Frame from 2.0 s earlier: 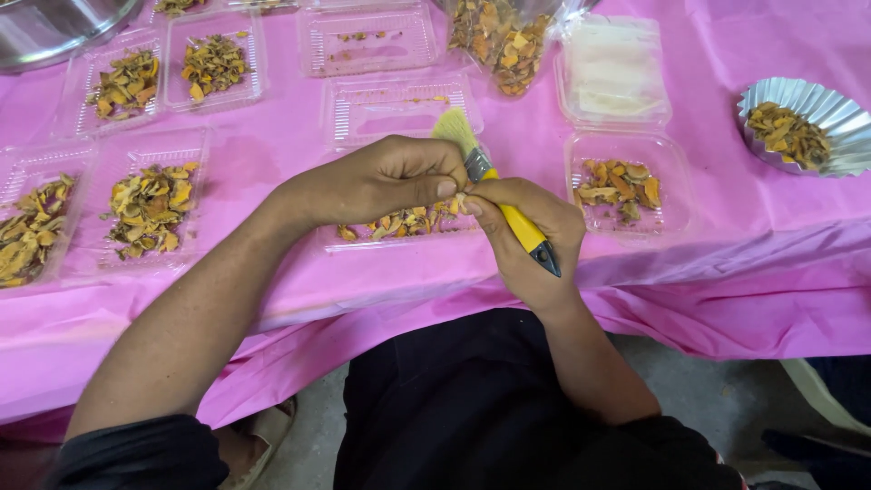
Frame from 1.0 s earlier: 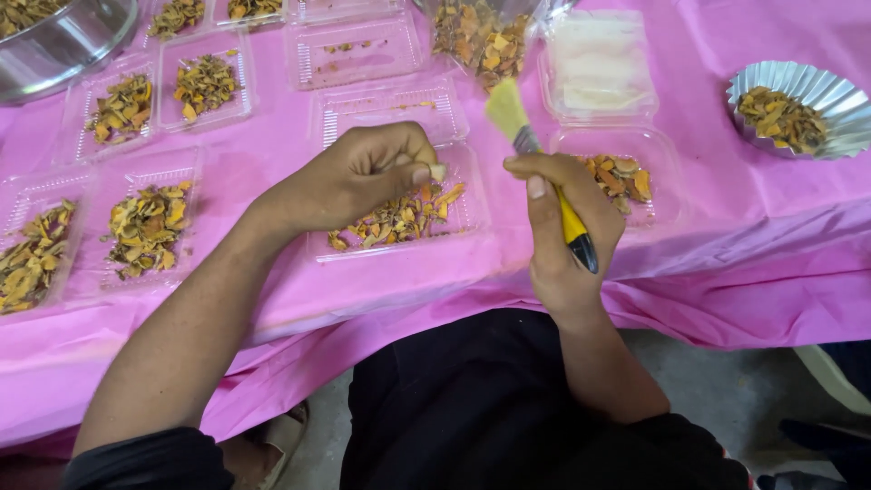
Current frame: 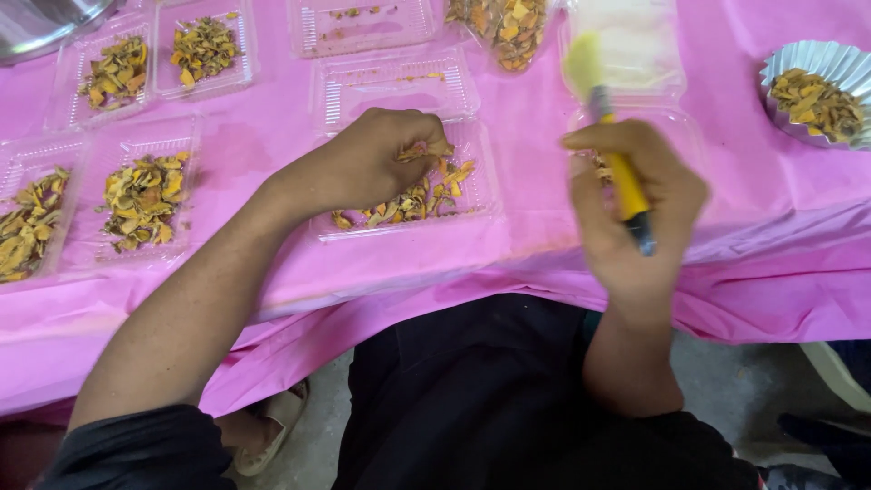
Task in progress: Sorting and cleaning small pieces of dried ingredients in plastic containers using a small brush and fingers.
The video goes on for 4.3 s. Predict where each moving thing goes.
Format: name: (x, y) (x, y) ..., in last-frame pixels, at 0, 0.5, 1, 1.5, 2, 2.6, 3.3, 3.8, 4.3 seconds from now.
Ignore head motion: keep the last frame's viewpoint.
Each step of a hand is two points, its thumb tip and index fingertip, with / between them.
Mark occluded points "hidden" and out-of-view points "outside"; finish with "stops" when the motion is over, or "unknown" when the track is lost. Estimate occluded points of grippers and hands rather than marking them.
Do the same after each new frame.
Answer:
yellow-handled brush: (612, 147) (508, 170) (494, 176) (528, 182) (529, 178) (508, 169) (515, 192) (531, 159) (662, 136)
orange dried root slice: (433, 150) (460, 177) (449, 187) (437, 144) (440, 140) (465, 149) (450, 131) (459, 135) hidden
left hand: (422, 160)/(429, 170) (457, 179)/(461, 178) (454, 180)/(443, 187) (434, 134)/(427, 147) (437, 132)/(427, 148) (458, 155)/(461, 162) (429, 150)/(427, 144) (442, 149)/(434, 155) (403, 197)/(404, 205)
right hand: (574, 158)/(567, 142) (464, 176)/(467, 172) (460, 178)/(465, 173) (527, 192)/(536, 166) (510, 173)/(490, 169) (475, 156)/(478, 151) (520, 194)/(513, 157) (518, 164)/(501, 142) (628, 118)/(623, 117)

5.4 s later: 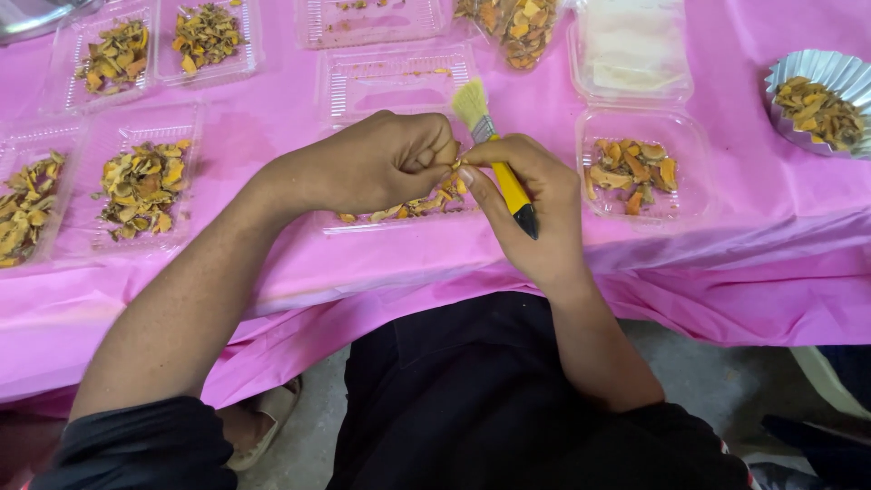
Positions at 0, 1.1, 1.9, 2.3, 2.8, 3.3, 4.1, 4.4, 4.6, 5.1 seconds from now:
yellow-handled brush: (498, 161) (494, 176) (519, 159) (522, 163) (527, 171) (556, 200) (550, 166) (533, 167) (544, 175) (548, 220)
small orange dried root chip: (456, 166) (461, 193) (472, 176) (478, 165) (468, 156) (461, 136) (492, 150) (481, 158) (472, 154) (452, 135)
left hand: (443, 179)/(429, 176) (444, 206)/(429, 201) (433, 205)/(432, 202) (466, 161)/(461, 184) (464, 161)/(458, 168) (457, 143)/(447, 147) (472, 151)/(470, 164) (477, 157)/(467, 170) (465, 160)/(459, 166) (445, 153)/(441, 156)
right hand: (463, 169)/(461, 164) (469, 192)/(464, 189) (492, 171)/(494, 169) (491, 166)/(488, 160) (504, 180)/(499, 172) (561, 218)/(552, 179) (499, 154)/(502, 150) (488, 160)/(495, 157) (498, 165)/(505, 172) (595, 217)/(543, 195)

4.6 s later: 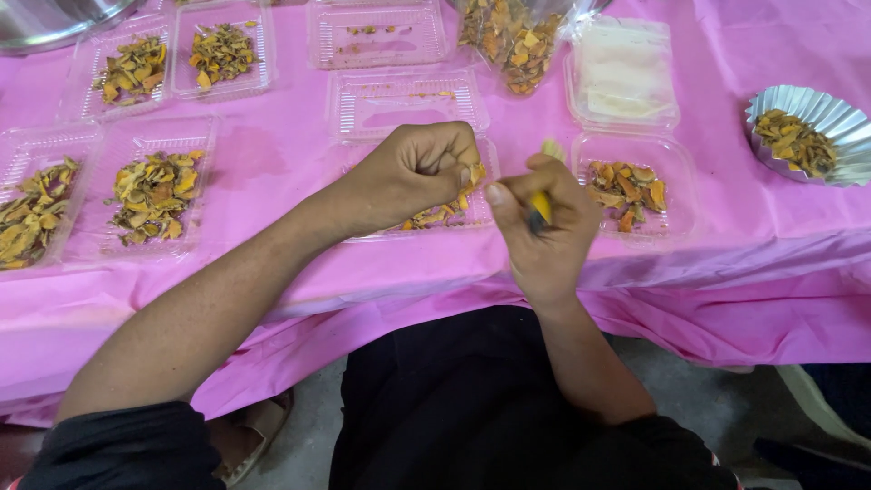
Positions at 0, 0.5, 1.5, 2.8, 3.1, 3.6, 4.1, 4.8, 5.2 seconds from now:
yellow-handled brush: (543, 193) (548, 235) (674, 159) (567, 187) (515, 185) (509, 186) stops
clear clamshell container with crumbs: (376, 16) (376, 16) (376, 16) (376, 16) (376, 16) (376, 16) (376, 16) outside outside
small orange dried root chip: (476, 173) (458, 154) hidden hidden hidden hidden hidden hidden hidden
left hand: (469, 178)/(464, 183) (451, 171)/(448, 174) (437, 164)/(432, 170) (422, 185)/(419, 182) (426, 194)/(430, 185) (409, 65)/(402, 54) outside/(321, 13) outside outside
right hand: (500, 183)/(507, 190) (591, 232)/(543, 212) (621, 154)/(631, 150) (550, 186)/(522, 176) (486, 190)/(468, 169) (483, 190)/(473, 190) (481, 196)/(467, 188) (485, 198)/(472, 188) (483, 198)/(473, 192)

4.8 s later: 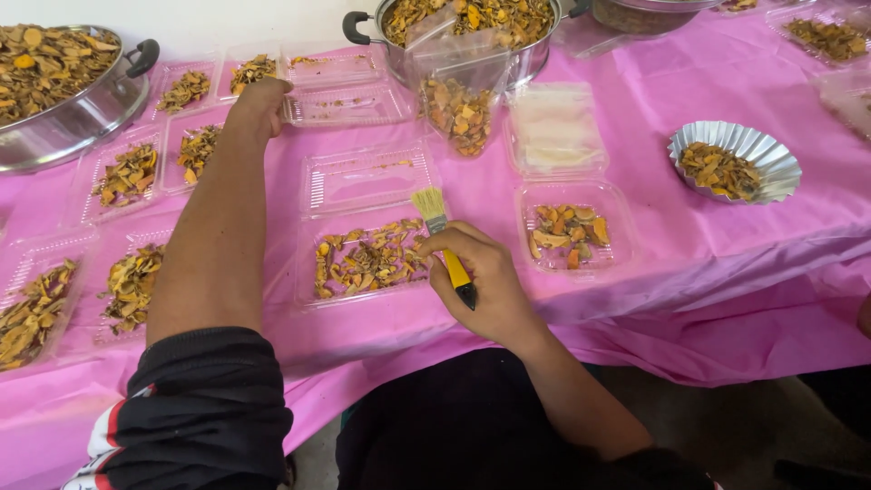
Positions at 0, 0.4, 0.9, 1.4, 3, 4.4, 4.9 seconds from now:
yellow-handled brush: (446, 249) (445, 250) (452, 253) (454, 255) (454, 264) (444, 268) (448, 270)
clear clamshell container with crumbs: (343, 87) (341, 84) (328, 79) (292, 114) (287, 378) hidden hidden
left hand: (289, 88)/(278, 93) (294, 87)/(284, 87) (271, 72)/(273, 82) (220, 81)/(223, 85) (151, 327)/(173, 352) unknown
right hand: (430, 261)/(417, 254) (427, 262)/(418, 258) (437, 264)/(423, 268) (435, 269)/(424, 263) (440, 275)/(430, 273) (432, 277)/(419, 281) (436, 282)/(422, 285)

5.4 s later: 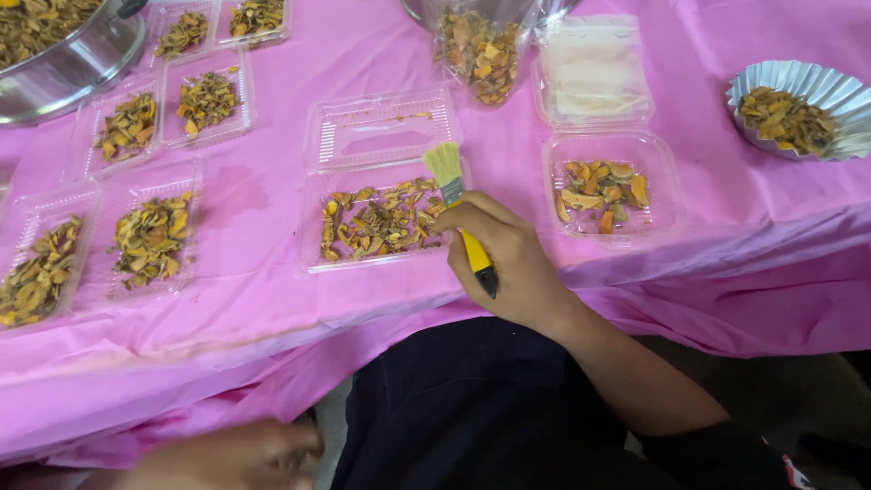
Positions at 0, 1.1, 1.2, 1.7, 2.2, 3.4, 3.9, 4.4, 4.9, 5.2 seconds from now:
yellow-handled brush: (463, 222) (461, 195) (443, 184) (441, 163) (466, 150) (444, 174) (459, 168) (478, 187) (468, 218) (461, 230)
long tan dried root slice: hidden hidden (398, 196) (394, 163) (390, 150) (413, 175) (419, 194) (409, 164) (394, 154) (384, 143)
left hand: (317, 476)/(313, 470) (363, 197)/(343, 211) (385, 189)/(360, 203) (394, 168)/(400, 176) (384, 161)/(360, 169) (407, 193)/(412, 190) (411, 187)/(438, 185) (404, 179)/(399, 190) (397, 163)/(391, 176) (376, 152)/(375, 169)
right hand: (447, 230)/(435, 234) (432, 210)/(420, 205) (406, 207)/(400, 197) (408, 169)/(407, 176) (457, 156)/(456, 130) (421, 179)/(407, 156) (431, 193)/(419, 186) (493, 187)/(487, 155) (479, 215)/(457, 206) (466, 214)/(445, 216)

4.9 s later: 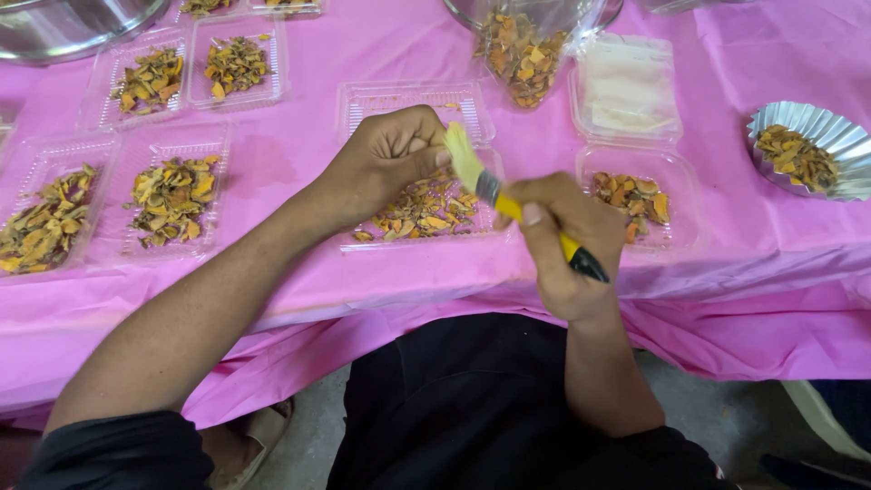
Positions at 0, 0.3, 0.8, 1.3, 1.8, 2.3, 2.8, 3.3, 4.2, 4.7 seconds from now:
yellow-handled brush: (523, 211) (512, 222) (536, 185) (725, 168) (595, 186) (495, 164) (495, 150) (503, 217) (497, 183) (490, 180)
long tan dried root slice: (448, 142) (441, 129) (494, 172) hidden hidden hidden hidden hidden hidden hidden
yellow dried root chip: hidden hidden hidden hidden hidden (451, 172) (438, 168) (426, 149) (456, 181) (459, 177)
left hand: (449, 151)/(442, 163) (433, 137)/(428, 153) (463, 193)/(473, 192) (414, 216)/(408, 225) (419, 212)/(408, 224) (456, 178)/(440, 187) (431, 171)/(420, 180) (421, 146)/(401, 160) (451, 190)/(449, 198) (455, 168)/(454, 183)
right hand: (536, 209)/(512, 198) (521, 207)/(496, 207) (500, 179)/(503, 171) (699, 152)/(682, 141) (565, 186)/(549, 181) (453, 169)/(455, 175) (459, 160)/(477, 178) (507, 218)/(492, 191) (461, 184)/(459, 173) (460, 189)/(458, 184)

